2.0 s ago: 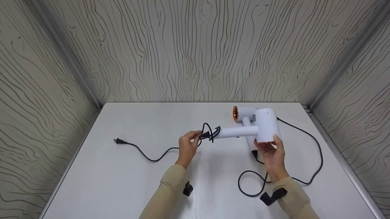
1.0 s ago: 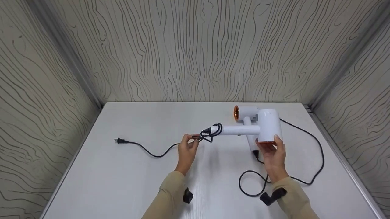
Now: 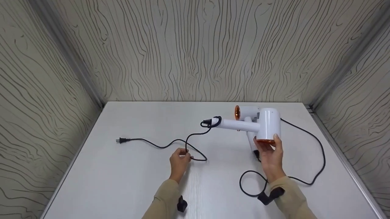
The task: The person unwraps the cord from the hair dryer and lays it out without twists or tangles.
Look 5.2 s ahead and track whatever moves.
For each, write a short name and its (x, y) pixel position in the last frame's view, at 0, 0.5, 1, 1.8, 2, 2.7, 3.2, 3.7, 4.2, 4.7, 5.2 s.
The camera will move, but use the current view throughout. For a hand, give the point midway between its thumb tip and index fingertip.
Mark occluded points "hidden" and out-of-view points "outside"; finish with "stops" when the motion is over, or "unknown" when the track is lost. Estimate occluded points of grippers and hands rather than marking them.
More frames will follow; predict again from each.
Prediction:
black power cord with plug: (177, 140) (177, 140) (177, 140) (174, 142) (175, 142) (177, 141) (182, 155) (182, 155) (182, 155) (197, 172) (198, 171)
left hand: (194, 158) (182, 156) (180, 159) (174, 157) (175, 156) (181, 152) (183, 152) (191, 145) (204, 137) stops

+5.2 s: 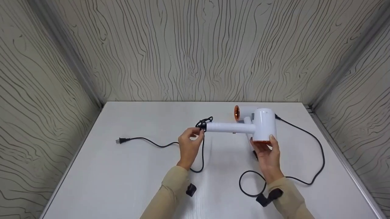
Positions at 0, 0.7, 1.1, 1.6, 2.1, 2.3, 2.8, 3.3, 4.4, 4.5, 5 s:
white hair dryer with copper ring: (257, 127) (258, 128) (258, 128) (256, 130) (257, 129) (260, 129) (267, 128) (269, 128) (273, 131) stops
black power cord with plug: (199, 171) (201, 151) (201, 150) (202, 150) (203, 150) (203, 150) (203, 145) (198, 145) (189, 143) stops
left hand: (207, 136) (202, 134) (201, 134) (197, 132) (196, 132) (195, 133) (192, 140) (186, 141) (176, 142) stops
right hand: (274, 139) (276, 140) (276, 140) (274, 141) (275, 141) (278, 140) (284, 139) (287, 139) (292, 141) stops

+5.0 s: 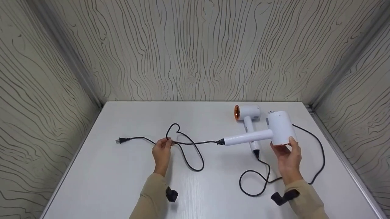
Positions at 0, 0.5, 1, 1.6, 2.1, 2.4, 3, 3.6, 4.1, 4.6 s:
white hair dryer with copper ring: (274, 131) (272, 125) (269, 123) (261, 122) (251, 122) (246, 123) (237, 126) (233, 130) (229, 132) (228, 133)
black power cord with plug: (189, 144) (184, 151) (182, 149) (184, 151) (183, 150) (179, 150) stops
left hand: (175, 145) (179, 151) (186, 163) (191, 174) (188, 175) (187, 171) (187, 161) (200, 164) (205, 165) (206, 164)
right hand: (294, 141) (293, 133) (290, 128) (281, 125) (270, 124) (265, 125) (256, 128) (253, 134) (249, 135) (243, 136)

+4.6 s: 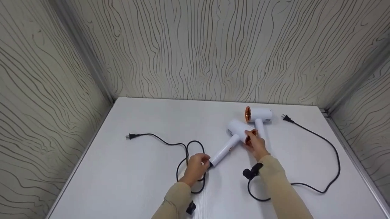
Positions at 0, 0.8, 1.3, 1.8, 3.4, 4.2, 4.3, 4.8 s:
white hair dryer with copper ring: (238, 134) (238, 135) (238, 135) (239, 136) (225, 121) (226, 118) stops
left hand: (214, 165) (219, 165) (219, 165) (219, 166) (219, 154) unknown
right hand: (254, 139) (255, 143) (254, 144) (250, 149) (240, 173) (236, 176) stops

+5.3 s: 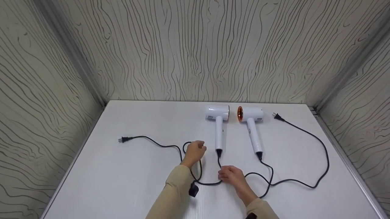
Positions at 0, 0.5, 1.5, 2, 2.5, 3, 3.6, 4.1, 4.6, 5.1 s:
left hand: (209, 150) (190, 152) (187, 175) (190, 176) (187, 173) (167, 161) (161, 153) (166, 147) (175, 155) (176, 160)
right hand: (226, 174) (220, 175) (203, 180) (200, 182) (201, 180) (209, 175) (210, 174) (206, 180) stops

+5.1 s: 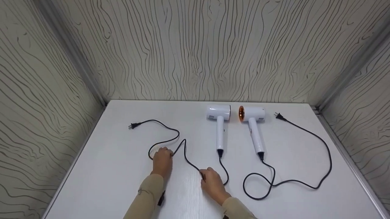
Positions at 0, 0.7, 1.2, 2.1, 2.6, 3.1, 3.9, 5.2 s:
left hand: (177, 160) (160, 158) (162, 159) (179, 159) (196, 164) (218, 175) (243, 194) (251, 203)
right hand: (206, 181) (204, 179) (205, 183) (212, 184) (215, 183) (226, 186) (258, 180) (276, 192)

